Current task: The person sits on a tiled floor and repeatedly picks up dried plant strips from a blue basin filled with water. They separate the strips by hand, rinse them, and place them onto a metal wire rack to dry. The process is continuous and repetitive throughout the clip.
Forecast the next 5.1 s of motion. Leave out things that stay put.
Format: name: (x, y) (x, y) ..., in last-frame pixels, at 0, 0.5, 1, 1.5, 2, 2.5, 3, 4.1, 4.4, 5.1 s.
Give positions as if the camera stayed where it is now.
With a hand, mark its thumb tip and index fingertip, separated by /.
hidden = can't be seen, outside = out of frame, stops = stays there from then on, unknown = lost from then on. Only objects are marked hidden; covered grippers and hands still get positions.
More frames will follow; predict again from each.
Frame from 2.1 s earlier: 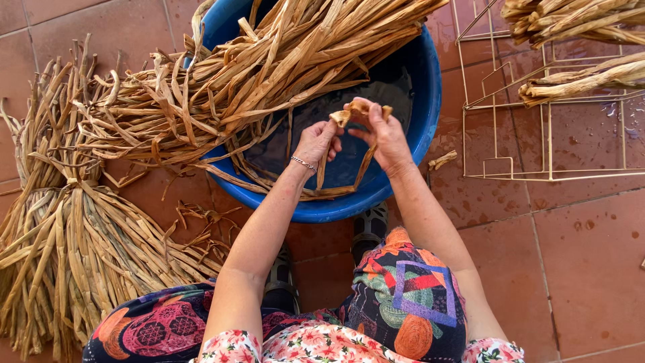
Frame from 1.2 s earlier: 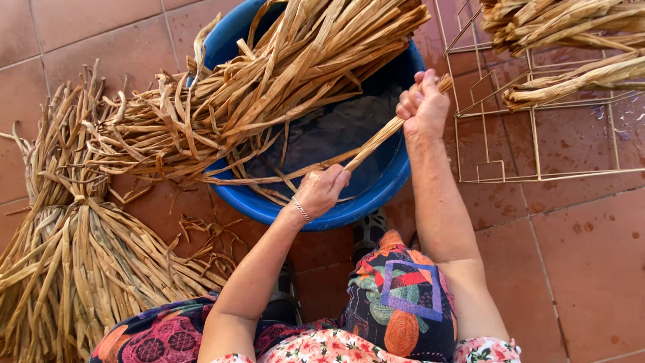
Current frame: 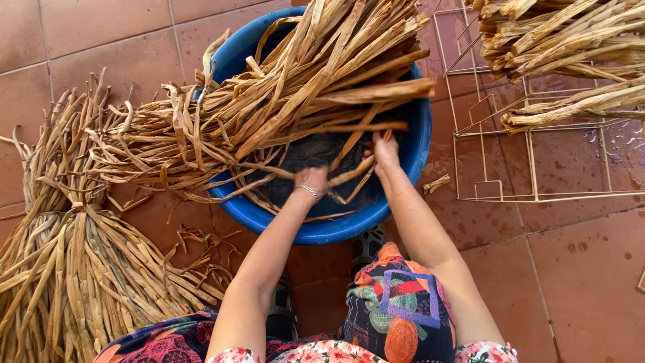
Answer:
bunch of dried plant strips: (355, 171) (361, 179) (359, 174) (358, 170) (391, 141) (412, 108) (439, 98) (370, 177) (380, 173) (418, 107)
left hand: (328, 180)/(325, 171) (345, 152)/(341, 140) (335, 162)/(336, 164) (363, 153)/(356, 155) (382, 155)/(376, 156) (364, 170)/(358, 172) (318, 189)/(319, 188) (295, 195)/(298, 178) (360, 144)/(353, 146) (408, 128)/(404, 126)
right hand: (373, 123)/(373, 121) (342, 145)/(344, 145) (349, 134)/(349, 136) (359, 130)/(351, 130) (412, 86)/(404, 95) outside outside (367, 126)/(371, 125) (358, 134)/(365, 133) (434, 49)/(426, 59)

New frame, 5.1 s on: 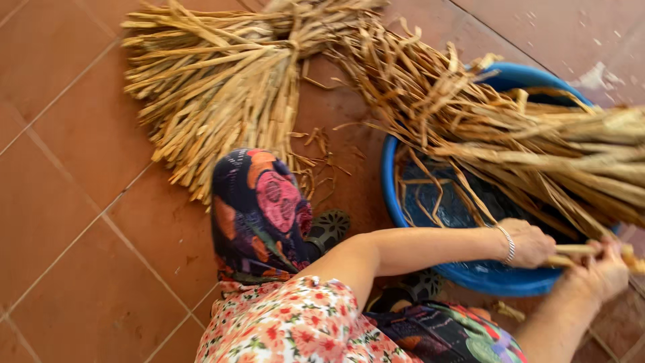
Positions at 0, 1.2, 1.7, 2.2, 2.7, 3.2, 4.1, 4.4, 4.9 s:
bunch of dried plant strips: (564, 254) (617, 268) (481, 254) (492, 223) (473, 253) (480, 248) (537, 254) (595, 285) (636, 306)
left hand: (549, 259)/(543, 254) (424, 199)/(422, 198) (403, 209)/(417, 202) (432, 193)/(436, 193) (451, 198)/(470, 195) (435, 221)/(460, 205) (519, 255)/(504, 253) (532, 278)/(515, 271) (477, 244)/(466, 240)
right hand: (627, 235)/(611, 233) outside (452, 211)/(454, 205) (590, 238)/(563, 246) (431, 213)/(436, 207) (490, 223)/(494, 222) (582, 239)/(572, 238) outside outside

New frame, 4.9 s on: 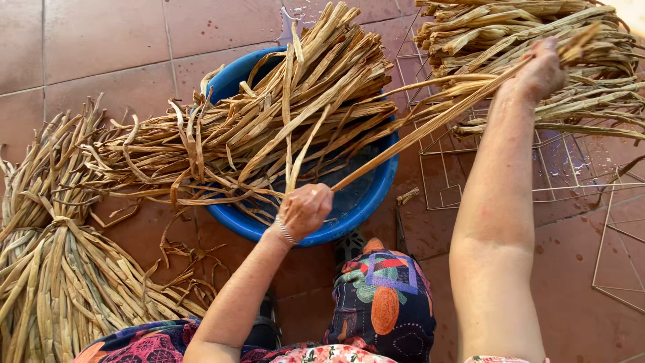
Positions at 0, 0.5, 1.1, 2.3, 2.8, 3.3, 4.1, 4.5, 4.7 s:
bunch of dried plant strips: (428, 126) (423, 117) (342, 216) (321, 206) (323, 201) (348, 198) (347, 196) (364, 152) (371, 136)
left hand: (330, 196)/(323, 201) (291, 202)/(287, 202) (331, 173)/(328, 172) (319, 178)/(319, 174) (323, 168)/(323, 172) (329, 176)/(328, 179) (349, 168)/(341, 179) (347, 168)/(343, 175) (341, 174)/(336, 182)
right hand: (558, 38)/(550, 40) (566, 31)/(555, 39) (343, 166)/(349, 163) (317, 158)/(324, 159) (332, 150)/(329, 151) (362, 146)/(358, 147) (358, 137)/(357, 138) (383, 95)/(382, 95) (420, 61)/(418, 63)

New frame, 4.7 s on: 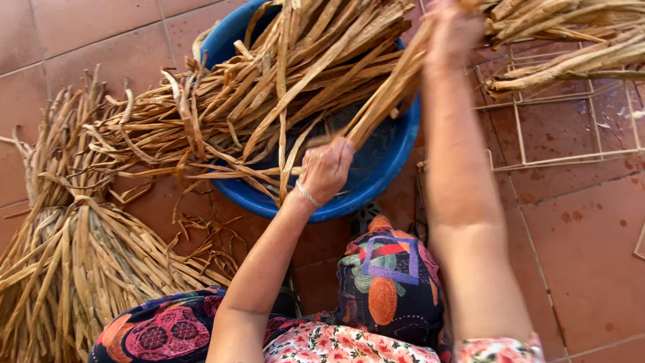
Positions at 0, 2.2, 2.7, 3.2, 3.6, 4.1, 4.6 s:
bunch of dried plant strips: (386, 96) (488, 5) (387, 136) (384, 109) (404, 113) (599, 91) outside
left hand: (352, 142)/(347, 151) (375, 94)/(374, 88) (333, 167)/(328, 156) (314, 157)/(309, 152) (309, 149)/(308, 146) outside (391, 92)/(406, 65)

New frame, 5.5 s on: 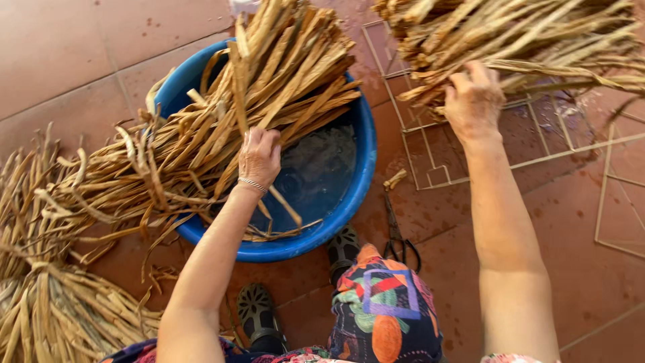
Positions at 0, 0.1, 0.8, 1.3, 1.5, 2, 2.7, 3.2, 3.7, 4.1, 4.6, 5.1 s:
bunch of dried plant strips: (524, 71) (496, 72) stops
small bunch of dried plant strips: hidden (239, 103) (268, 160) (298, 184) (298, 187) (301, 184) (317, 173) (321, 158) (317, 148) (321, 135) (375, 113) (350, 148)
left hand: (281, 148)/(277, 136) (271, 136)/(253, 113) (272, 171)/(262, 159) (296, 196)/(294, 181) (287, 200)/(287, 193) (295, 192)/(291, 183) (310, 174)/(304, 160) (326, 153)/(326, 153) (318, 152)/(315, 162) (306, 175)/(300, 183) (272, 212)/(269, 215) (222, 233)/(224, 218)
right hand: (449, 85)/(452, 77) (431, 86)/(434, 84) (296, 182)/(297, 170) (300, 185)/(303, 176) (304, 161)/(307, 159) (318, 151)/(317, 152) (323, 149)/(324, 153) (326, 143)/(312, 148) (319, 106)/(316, 115) (361, 20)/(351, 42) unknown

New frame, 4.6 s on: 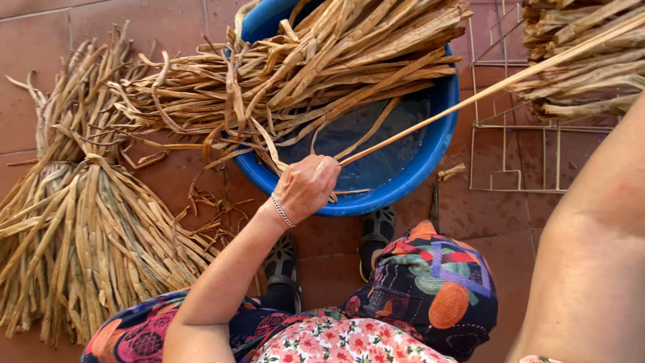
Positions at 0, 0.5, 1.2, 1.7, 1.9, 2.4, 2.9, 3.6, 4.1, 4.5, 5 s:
small bunch of dried plant strips: (484, 93) (425, 127) (370, 152) (384, 132) (390, 127) (416, 101) (401, 104) (379, 158) (373, 163) (376, 158) (394, 126)
left hand: (337, 167)/(333, 169) (270, 175)/(275, 162) (361, 146)/(360, 146) (386, 127)/(380, 128) (384, 133)/(379, 132) (353, 154)/(345, 159) (298, 166)/(296, 159) (357, 137)/(358, 128) (350, 158)/(346, 151) (380, 121)/(376, 124) (398, 125)/(390, 132)

